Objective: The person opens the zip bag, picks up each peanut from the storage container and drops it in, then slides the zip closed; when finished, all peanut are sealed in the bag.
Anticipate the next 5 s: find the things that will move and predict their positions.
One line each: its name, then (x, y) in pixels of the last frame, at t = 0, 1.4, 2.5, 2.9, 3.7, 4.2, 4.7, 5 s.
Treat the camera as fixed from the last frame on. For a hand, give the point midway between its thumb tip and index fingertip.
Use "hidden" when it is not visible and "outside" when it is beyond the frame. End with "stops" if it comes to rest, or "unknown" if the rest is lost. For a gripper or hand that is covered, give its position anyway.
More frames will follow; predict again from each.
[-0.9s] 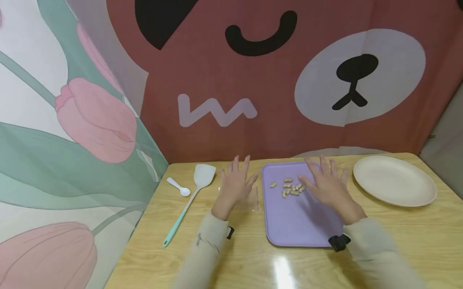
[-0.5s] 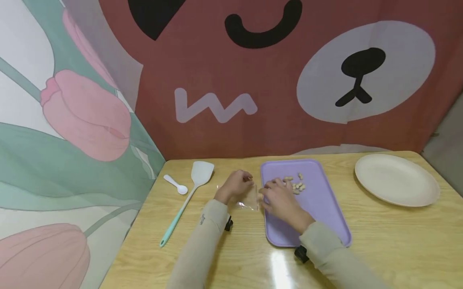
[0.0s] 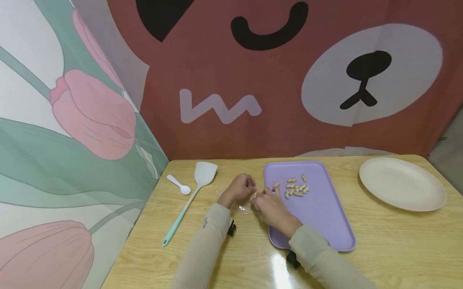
clear zip bag: (243, 202) (265, 187) (266, 190) (267, 190) (267, 191) (266, 191) stops
left hand: (256, 189) (260, 171) (272, 184) (268, 187) (269, 184) (272, 183) (269, 183) (267, 182)
right hand: (257, 211) (280, 184) (268, 184) (271, 187) (279, 185) (279, 183) (276, 180) (294, 172)

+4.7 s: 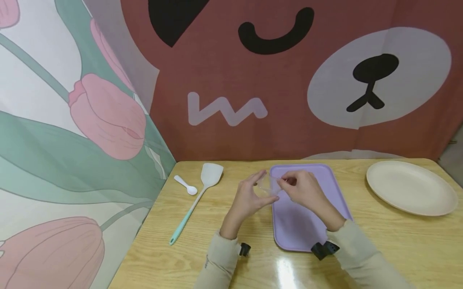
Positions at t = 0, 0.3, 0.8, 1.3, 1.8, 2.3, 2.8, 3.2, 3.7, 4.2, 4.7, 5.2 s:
peanut in shell: hidden (304, 196) (301, 194) (301, 194) (292, 177) (263, 178) (262, 179) (261, 180) hidden hidden hidden hidden
right hand: (282, 182) (299, 174) (302, 195) (302, 196) (292, 180) (265, 178) (265, 181) (264, 182) (289, 170) (311, 178) (311, 182) (312, 182)

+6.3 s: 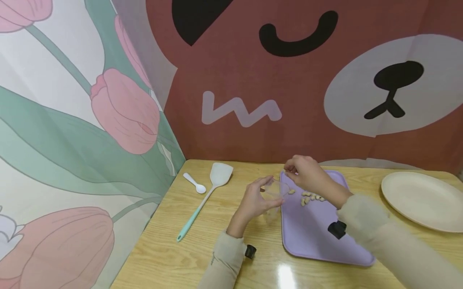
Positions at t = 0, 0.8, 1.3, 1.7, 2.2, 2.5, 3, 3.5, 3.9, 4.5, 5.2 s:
peanut in shell: (286, 171) (275, 180) (276, 180) hidden hidden hidden hidden hidden hidden hidden hidden
peanut in shell: (292, 192) (292, 192) (292, 192) (292, 192) (291, 191) (290, 191) (293, 185) (282, 173) (273, 182) (273, 186) hidden
right hand: (287, 174) (278, 184) (280, 183) (291, 176) (293, 192) (293, 191) (295, 185) (286, 176) (276, 185) (275, 187) (297, 174)

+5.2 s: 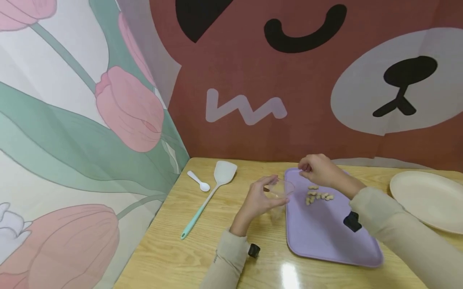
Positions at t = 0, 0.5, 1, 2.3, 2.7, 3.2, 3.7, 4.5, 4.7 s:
peanut in shell: (313, 188) (313, 187) (313, 186) (281, 181) hidden hidden hidden hidden hidden
peanut in shell: (330, 197) (330, 197) (330, 197) (330, 197) (330, 197) (330, 197) (329, 197) (322, 179) (306, 175)
right hand: (302, 173) (315, 189) (315, 189) (284, 186) (289, 182) (319, 186) (329, 199) (321, 182) (307, 178)

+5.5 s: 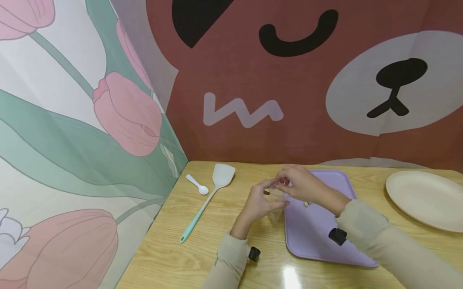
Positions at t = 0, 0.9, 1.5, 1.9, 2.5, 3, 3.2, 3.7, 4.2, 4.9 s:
peanut in shell: (321, 195) (321, 195) (320, 195) (320, 196) (313, 181) (280, 181) (277, 186) (276, 185) hidden hidden
right hand: (278, 187) (310, 183) (324, 196) (323, 198) (315, 184) (284, 183) (281, 186) (279, 187) (280, 188) (314, 190)

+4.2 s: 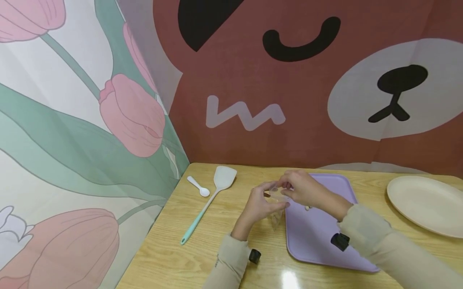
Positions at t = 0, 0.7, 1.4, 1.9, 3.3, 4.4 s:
peanut in shell: (317, 201) (317, 201) (315, 201) (318, 191) (275, 187) hidden
right hand: (281, 190) (315, 193) (316, 202) (316, 195) (277, 189) (306, 194)

